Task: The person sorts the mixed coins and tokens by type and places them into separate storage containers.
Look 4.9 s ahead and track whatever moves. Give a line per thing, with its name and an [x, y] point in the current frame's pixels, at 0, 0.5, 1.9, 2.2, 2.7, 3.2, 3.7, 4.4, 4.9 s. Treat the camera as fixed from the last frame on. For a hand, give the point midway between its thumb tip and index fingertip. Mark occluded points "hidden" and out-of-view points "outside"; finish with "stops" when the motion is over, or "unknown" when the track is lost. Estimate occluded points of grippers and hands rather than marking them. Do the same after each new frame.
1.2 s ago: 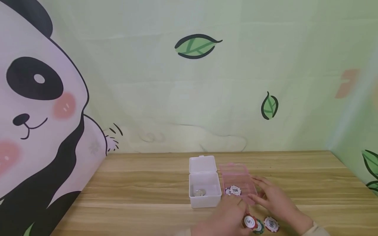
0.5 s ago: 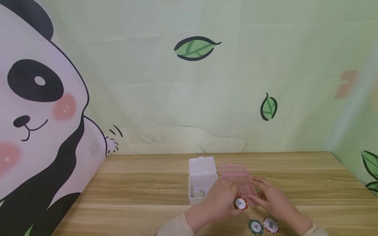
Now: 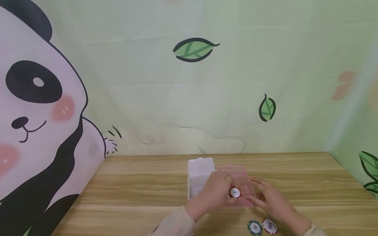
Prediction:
left hand: [228, 188] [227, 183] [231, 182] [232, 182] [237, 187] [241, 198] [244, 212] [247, 218] [247, 221]

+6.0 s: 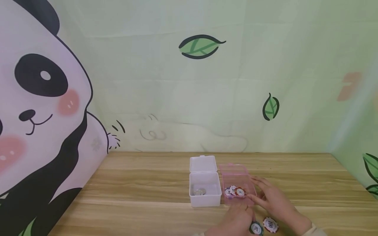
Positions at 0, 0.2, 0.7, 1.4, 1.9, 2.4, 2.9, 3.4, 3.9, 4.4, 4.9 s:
green poker chip: [256, 229] [256, 229] [255, 227] [246, 214] [240, 204] [237, 193] [235, 186] [234, 186] [234, 188] [232, 189] [231, 192]
left hand: [249, 221] [248, 221] [248, 219] [238, 205] [233, 196] [230, 187] [228, 182] [227, 181] [228, 180] [228, 178] [230, 181]

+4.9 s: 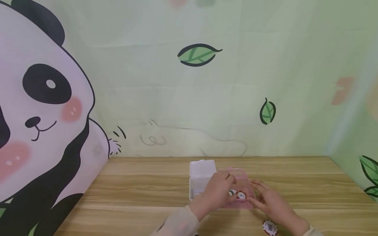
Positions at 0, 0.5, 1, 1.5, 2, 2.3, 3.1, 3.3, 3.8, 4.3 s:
left hand: [230, 184] [230, 191] [233, 198] [238, 205] [249, 212] [254, 216] [260, 221] stops

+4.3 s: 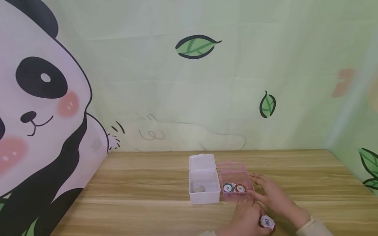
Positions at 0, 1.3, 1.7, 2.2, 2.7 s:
white poker chip marked 100: [267, 222] [259, 218] [252, 208] [244, 195] hidden
left hand: [259, 216] [250, 209] [245, 201] [237, 190] unknown

